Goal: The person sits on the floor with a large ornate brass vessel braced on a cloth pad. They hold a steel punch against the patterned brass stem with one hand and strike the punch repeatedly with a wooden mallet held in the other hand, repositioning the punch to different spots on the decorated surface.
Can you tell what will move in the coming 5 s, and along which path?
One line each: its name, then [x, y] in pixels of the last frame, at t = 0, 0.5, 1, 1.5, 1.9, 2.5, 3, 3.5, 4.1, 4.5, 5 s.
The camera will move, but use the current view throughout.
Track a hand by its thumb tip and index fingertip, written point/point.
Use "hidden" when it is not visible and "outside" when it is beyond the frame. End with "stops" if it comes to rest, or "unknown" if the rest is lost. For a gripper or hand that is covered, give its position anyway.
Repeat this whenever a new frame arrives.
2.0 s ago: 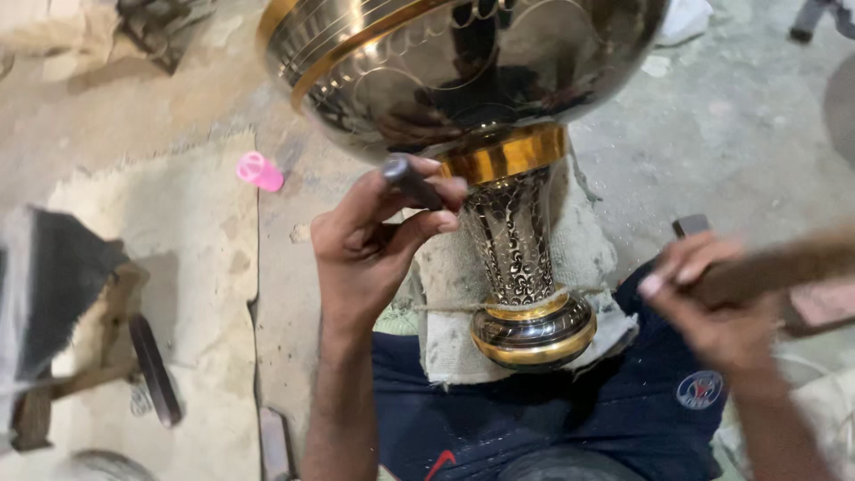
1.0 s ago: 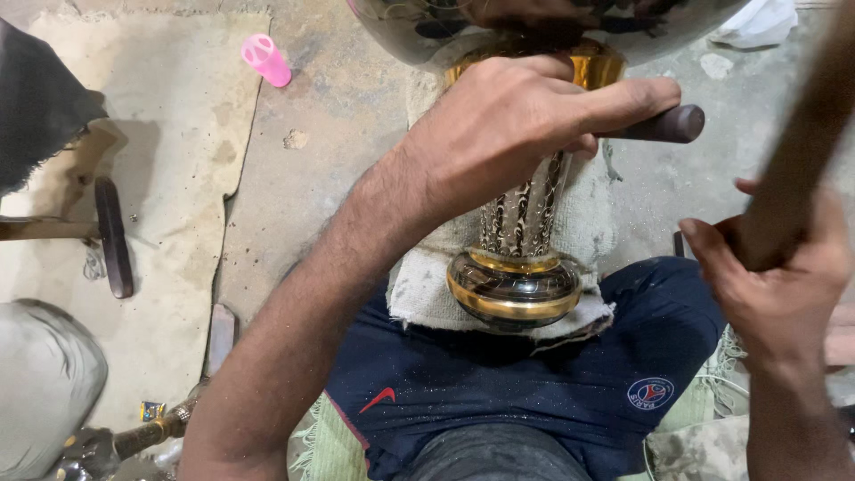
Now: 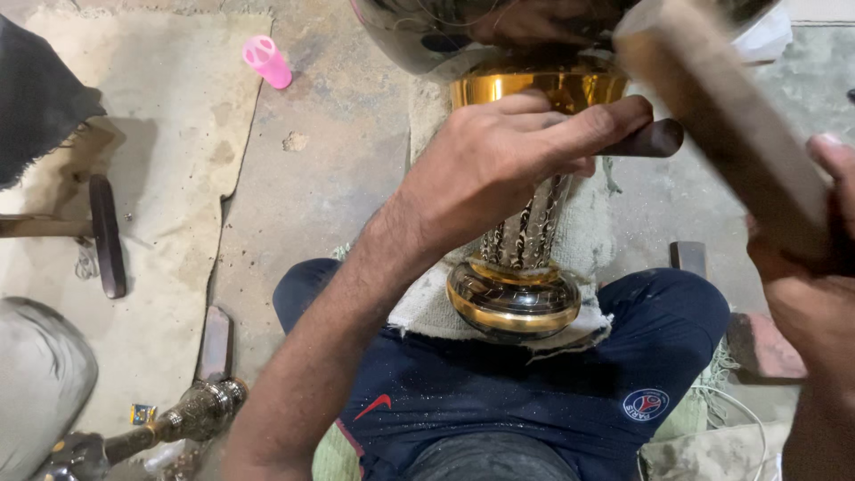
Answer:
steel punch: [628, 143] [624, 140] [623, 147] [629, 156] [620, 164] [597, 144] [584, 139] [584, 138] [590, 144] [589, 152] [563, 140]
wooden mallet stick: [732, 134] [811, 207] [851, 213] [849, 183] [770, 199] [749, 105] [679, 119] [854, 94] [722, 93] [697, 134] [663, 92]
left hand: [594, 168]/[653, 110] [592, 163]/[644, 107] [589, 164]/[641, 114] [587, 159]/[653, 116] [579, 158]/[643, 126] [580, 162]/[611, 119] [575, 164]/[597, 98] [569, 164]/[592, 98] [572, 169]/[604, 114] [561, 159]/[597, 112] [558, 167]/[567, 109]
right hand: [757, 222]/[800, 188] [764, 230]/[788, 191] [770, 220]/[795, 202] [771, 226]/[793, 185] [794, 222]/[830, 190] [751, 210]/[770, 191] [775, 183]/[766, 132] [787, 185]/[771, 116] [787, 180]/[770, 110] [793, 180]/[779, 118] [746, 177]/[785, 92]

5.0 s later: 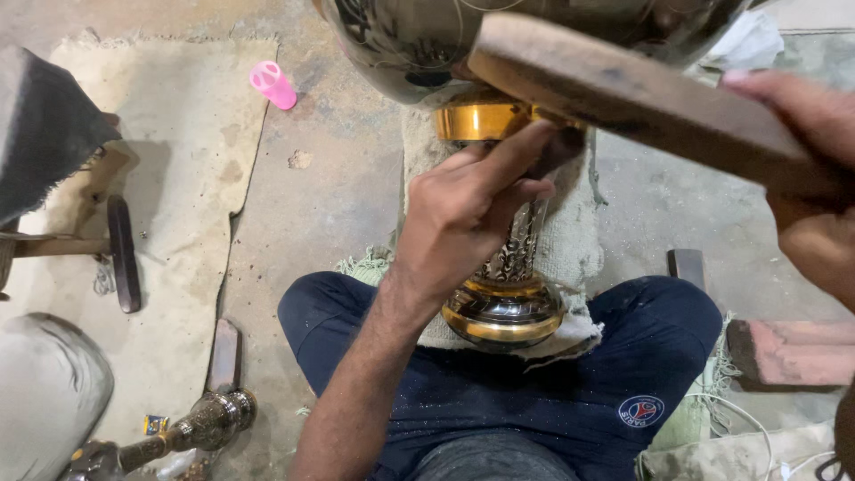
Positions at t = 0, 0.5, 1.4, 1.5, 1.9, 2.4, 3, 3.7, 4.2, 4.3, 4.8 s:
steel punch: [549, 156] [539, 160] [546, 163] [549, 165] [553, 166] [554, 179] [340, 161] [506, 150] [502, 145] [498, 148] [482, 159]
wooden mallet stick: [648, 107] [742, 65] [740, 90] [645, 128] [659, 111] [656, 141] [745, 316] [798, 171] [777, 119] [583, 133] [625, 75]
left hand: [546, 181]/[550, 128] [537, 183]/[532, 137] [540, 189]/[537, 134] [542, 185]/[545, 145] [542, 190]/[550, 141] [541, 196]/[557, 157] [363, 174]/[344, 129] [513, 172]/[501, 125] [513, 166]/[507, 120] [513, 162]/[508, 129] [500, 163]/[492, 124]
right hand: [733, 186]/[764, 105] [755, 145]/[783, 113] [730, 153]/[749, 117] [736, 158]/[742, 131] [746, 146]/[762, 128] [766, 146]/[771, 139] [594, 314]/[613, 308] [712, 267]/[742, 218] [738, 210]/[730, 150] [756, 197]/[742, 138] [763, 170]/[736, 117]

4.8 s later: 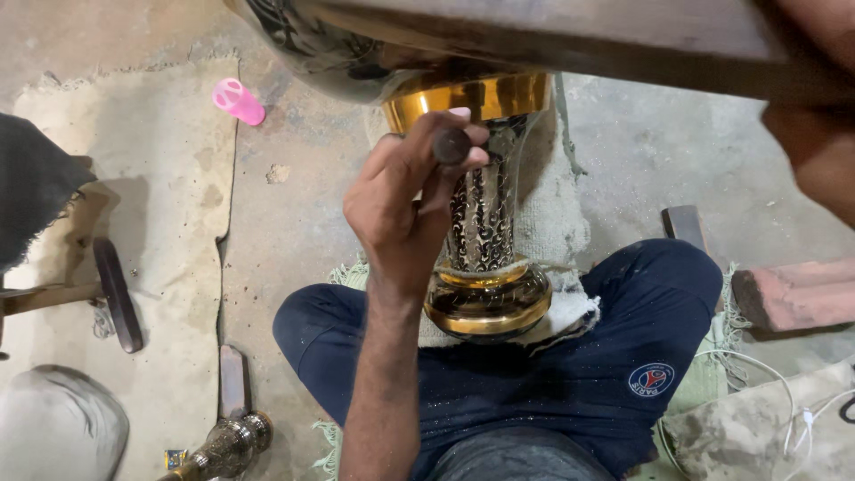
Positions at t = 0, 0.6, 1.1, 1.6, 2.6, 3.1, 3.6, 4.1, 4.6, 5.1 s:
steel punch: [452, 147] hidden hidden hidden [493, 148] [505, 162] [483, 166] [490, 170] [487, 184] [489, 181]
wooden mallet stick: [588, 37] [516, 117] [509, 159] [492, 160] [727, 179] [688, 65] [603, 120] [578, 106] [578, 128] [573, 136]
left hand: [471, 149]/[455, 110] [452, 165]/[442, 160] [461, 163]/[457, 137] [462, 153]/[468, 121] [496, 179]/[495, 121] [488, 191]/[492, 133] [487, 187]/[487, 156] [490, 192]/[484, 146] [484, 195]/[487, 145] [491, 195]/[493, 156]
right hand: [743, 114]/[708, 63] [669, 126]/[625, 88] [673, 151]/[650, 110] [650, 169]/[666, 141] [607, 271]/[618, 248] [714, 152]/[719, 153] [717, 137]/[722, 110] [689, 158]/[684, 130] [680, 148]/[675, 129] [678, 149]/[674, 121]

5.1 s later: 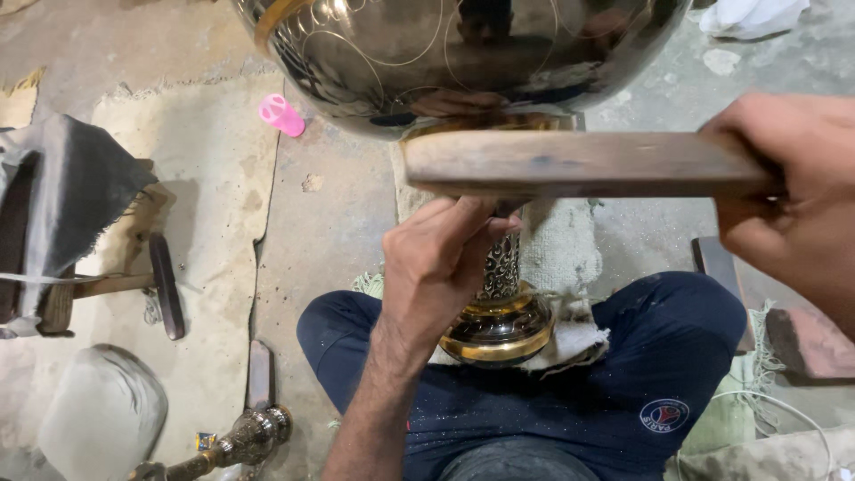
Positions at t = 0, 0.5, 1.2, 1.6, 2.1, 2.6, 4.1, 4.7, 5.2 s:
steel punch: [505, 207] [503, 203] [483, 207] [472, 210] [407, 274] [442, 208] [489, 220] hidden hidden
wooden mallet stick: [594, 164] [613, 110] [570, 145] [582, 130] [755, 20] hidden [547, 154] [561, 189] [567, 191]
large ornate brass vessel: [477, 110] [477, 110] [477, 110] [477, 110] [506, 97] [544, 92] [492, 109] stops
left hand: [507, 219]/[509, 184] [511, 218]/[496, 179] [506, 206]/[490, 178] [493, 219]/[474, 192] [438, 265]/[392, 260] [470, 221]/[440, 189] [509, 235]/[505, 222] [501, 233]/[507, 225] [499, 235]/[493, 217]
right hand: [704, 184]/[700, 156] [721, 162]/[728, 135] [725, 154]/[708, 141] [714, 133]/[708, 111] [749, 17]/outside [826, 9]/outside [726, 171]/[702, 141] [742, 183]/[703, 143] [764, 188]/[713, 146]

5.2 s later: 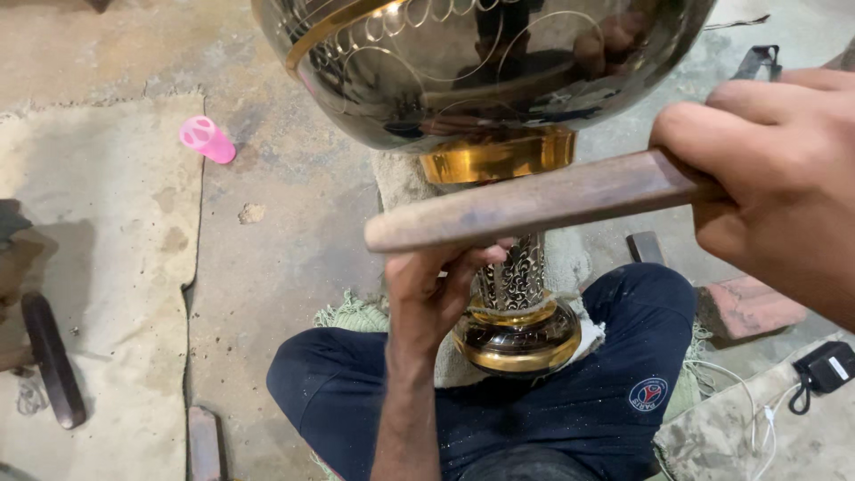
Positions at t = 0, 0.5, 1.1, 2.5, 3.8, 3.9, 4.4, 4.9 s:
wooden mallet stick: [548, 199] [537, 112] [498, 220] [560, 145] [461, 233] [498, 221] [464, 213] [466, 245]
left hand: [478, 249]/[473, 231] [487, 233]/[464, 201] [470, 240]/[464, 238] [490, 253]/[489, 232] [466, 260]/[462, 247] [469, 260]/[462, 252] [463, 265]/[464, 253] [459, 261]/[454, 245]
right hand: [713, 183]/[674, 151] [698, 111]/[664, 78] [693, 172]/[646, 142] [700, 136]/[669, 104] [643, 191]/[628, 165] [650, 189]/[630, 165] [636, 191]/[623, 162] [631, 193]/[626, 176]

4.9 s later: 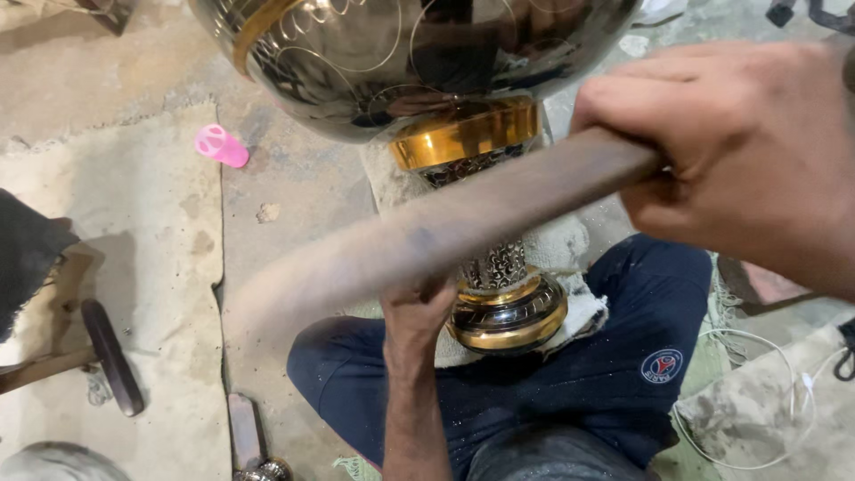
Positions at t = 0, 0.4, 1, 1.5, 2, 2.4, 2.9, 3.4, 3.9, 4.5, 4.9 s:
steel punch: hidden [458, 209] [499, 197] [507, 201] [498, 197] [490, 209] [498, 198] [515, 191] [533, 183] [536, 193] [544, 178]
wooden mallet stick: [454, 227] [700, 176] [751, 90] [610, 124] [595, 116] [546, 166] [555, 152] [563, 153] [611, 97] [611, 150] [615, 116]
left hand: [462, 242]/[455, 227] [482, 223]/[465, 184] [506, 219]/[498, 173] [515, 230]/[501, 188] [505, 217]/[490, 181] [498, 218]/[490, 204] [506, 218]/[501, 202] [501, 223]/[501, 210] [519, 210]/[530, 166] [501, 218]/[534, 160] [513, 209]/[541, 154]
right hand: [619, 159]/[610, 142] [591, 252]/[615, 244] [705, 204]/[719, 181] [747, 166]/[672, 120] [740, 121]/[670, 75] [708, 165]/[642, 124] [686, 156]/[646, 123] [682, 163]/[643, 141] [708, 129]/[689, 97] [682, 170]/[671, 143] [681, 152]/[681, 131]

